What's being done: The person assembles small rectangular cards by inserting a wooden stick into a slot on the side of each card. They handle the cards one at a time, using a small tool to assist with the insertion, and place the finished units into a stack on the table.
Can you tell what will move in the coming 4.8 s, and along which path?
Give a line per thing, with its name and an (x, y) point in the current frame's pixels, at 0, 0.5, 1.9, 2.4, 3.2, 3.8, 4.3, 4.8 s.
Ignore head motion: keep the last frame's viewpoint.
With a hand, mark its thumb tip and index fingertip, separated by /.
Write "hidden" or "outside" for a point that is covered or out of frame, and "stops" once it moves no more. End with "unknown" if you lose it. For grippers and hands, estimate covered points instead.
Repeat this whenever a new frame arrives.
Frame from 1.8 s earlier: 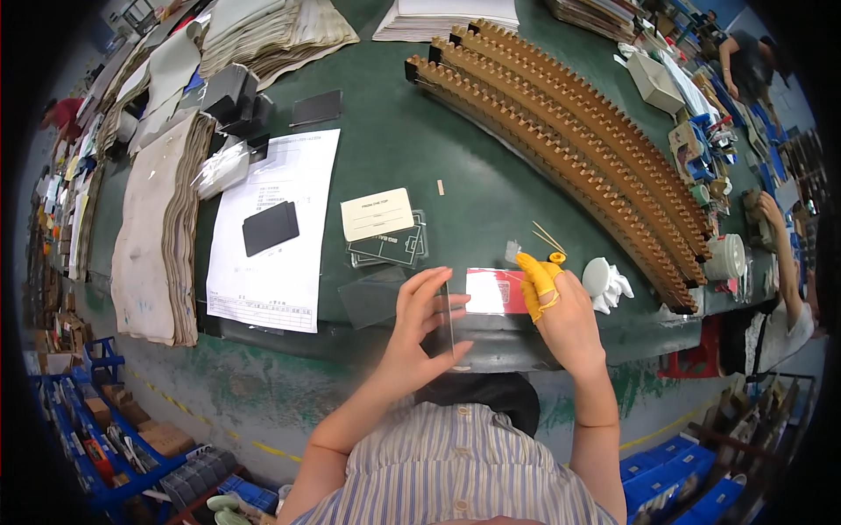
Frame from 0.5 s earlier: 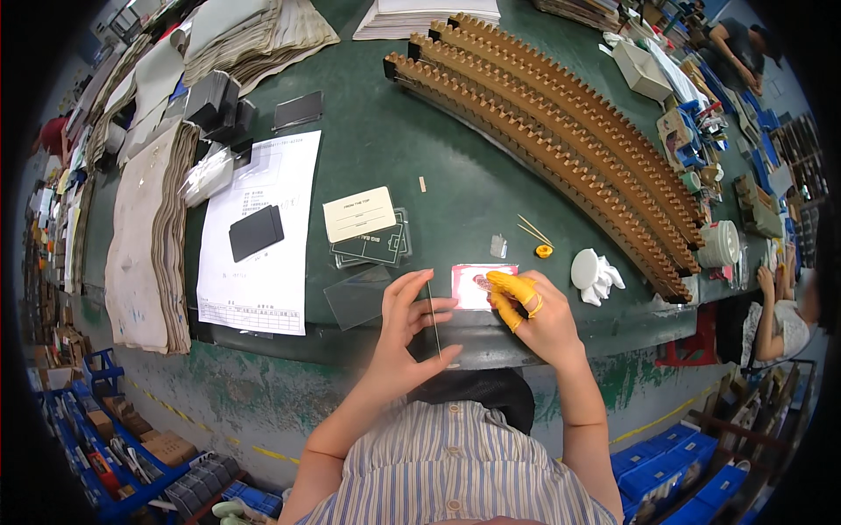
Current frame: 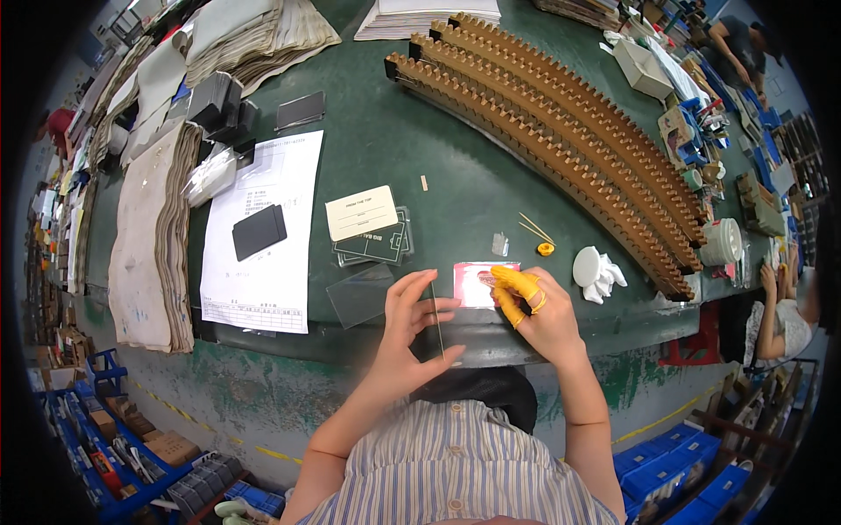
clear rectangular plate: (436, 318) (454, 329) hidden hidden (446, 325) (445, 326) (448, 328) (454, 332)
thin wooden stick: (490, 282) (485, 329) (480, 338) (480, 336) (516, 295) (502, 291) (519, 304) (482, 336)
left hand: (461, 351)/(432, 271) (464, 352)/(458, 280) unknown
right hand: (500, 295)/(500, 274) (493, 337)/(505, 316) (489, 344)/(497, 322) (488, 343)/(499, 326) (503, 299)/(516, 263) (494, 295)/(503, 264) (504, 307)/(524, 278) (489, 342)/(502, 323)

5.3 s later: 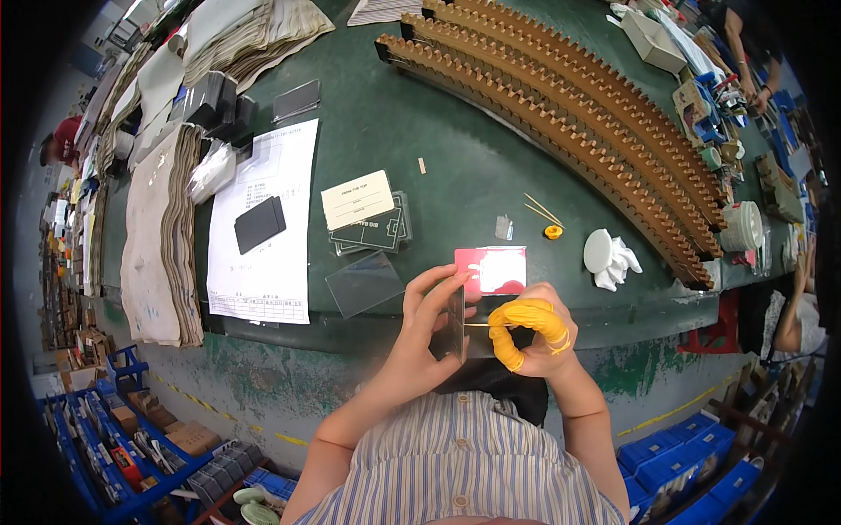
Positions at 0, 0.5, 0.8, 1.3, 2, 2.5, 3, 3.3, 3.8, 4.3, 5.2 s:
thin wooden stick: (482, 324) (484, 322) (486, 320) (487, 318) (488, 316) (486, 319) (484, 323) (482, 332) (487, 316) (488, 326) (496, 310)
right hand: (491, 334)/(504, 313) (492, 330)/(506, 313) (494, 327)/(508, 311) (494, 324)/(509, 310) (495, 322)/(510, 308) (493, 329)/(507, 312) (490, 333)/(501, 312) (488, 339)/(502, 320) (493, 325)/(507, 309) (495, 332)/(509, 314) (501, 322)/(517, 299)

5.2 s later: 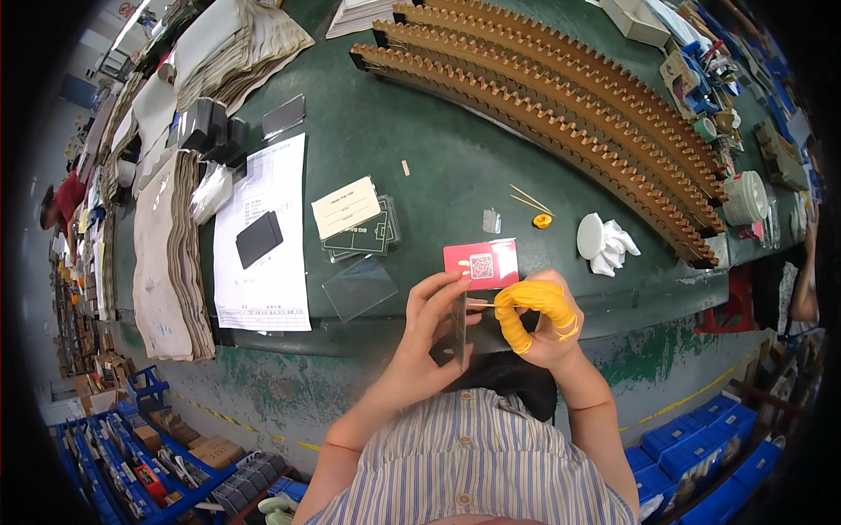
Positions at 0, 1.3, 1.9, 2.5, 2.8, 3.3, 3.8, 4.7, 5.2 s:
clear rectangular plate: (460, 328) (459, 321) (461, 327) (440, 313) (440, 314) (446, 318) (454, 321) stops
thin wooden stick: (488, 304) (477, 320) (486, 301) (495, 271) (494, 270) (488, 286) (483, 300) stops
left hand: (470, 349)/(468, 278) (477, 358)/(464, 272) (474, 353)/(469, 277) (466, 345)/(433, 264) (465, 346)/(434, 265) (467, 348)/(447, 269) (472, 347)/(460, 274) stops
right hand: (495, 316)/(507, 292) (488, 327)/(494, 305) (497, 308)/(509, 283) (495, 274)/(495, 250) (492, 276)/(492, 252) (496, 293)/(506, 271) (497, 309)/(508, 286) stops

